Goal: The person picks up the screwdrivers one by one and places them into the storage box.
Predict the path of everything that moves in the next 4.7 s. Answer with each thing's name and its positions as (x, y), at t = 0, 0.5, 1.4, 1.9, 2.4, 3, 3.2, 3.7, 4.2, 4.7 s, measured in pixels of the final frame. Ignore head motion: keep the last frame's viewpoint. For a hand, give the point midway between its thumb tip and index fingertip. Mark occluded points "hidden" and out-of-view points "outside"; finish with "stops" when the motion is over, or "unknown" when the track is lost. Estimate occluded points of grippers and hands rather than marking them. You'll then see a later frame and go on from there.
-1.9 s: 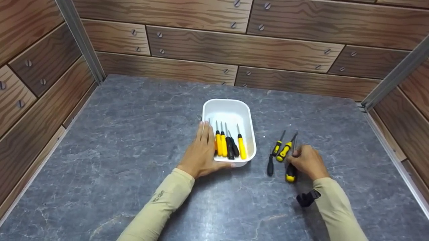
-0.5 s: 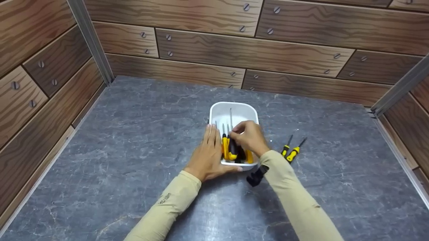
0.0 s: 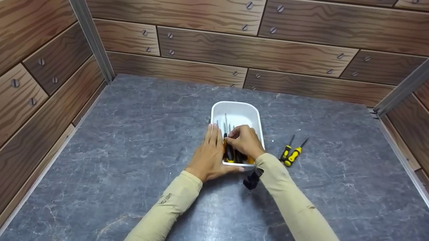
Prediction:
yellow screwdriver with black grip patches: (295, 154) (295, 154) (295, 154) (297, 156) (300, 159) (300, 147) (292, 138) (251, 136) (237, 145) (236, 146)
right hand: (233, 142) (232, 143) (288, 134) (302, 152) (303, 158) (302, 147) (295, 135) (254, 135) (242, 144) (242, 146)

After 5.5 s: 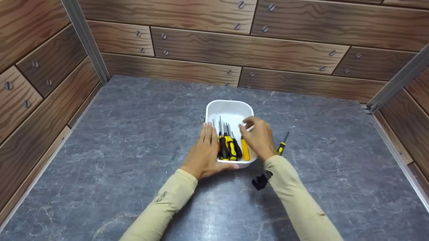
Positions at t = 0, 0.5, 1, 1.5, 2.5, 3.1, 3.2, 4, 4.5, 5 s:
small black and yellow screwdriver: (282, 147) (282, 147) (283, 149) (287, 152) (238, 142) (236, 146) stops
right hand: (247, 128) (285, 136) (289, 150) (290, 153) (244, 143) (243, 148) (243, 148) (269, 129) (279, 157) (278, 164)

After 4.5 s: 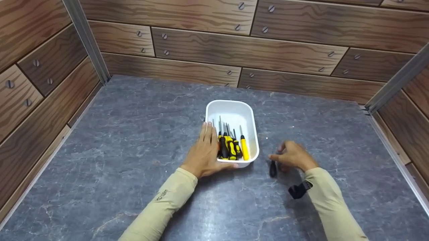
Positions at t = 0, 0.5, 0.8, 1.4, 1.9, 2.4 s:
small all-black screwdriver: (273, 165) (273, 165) (277, 151) (246, 136) hidden hidden
right hand: (278, 157) (277, 163) (280, 151) (251, 136) (248, 144) (246, 145)

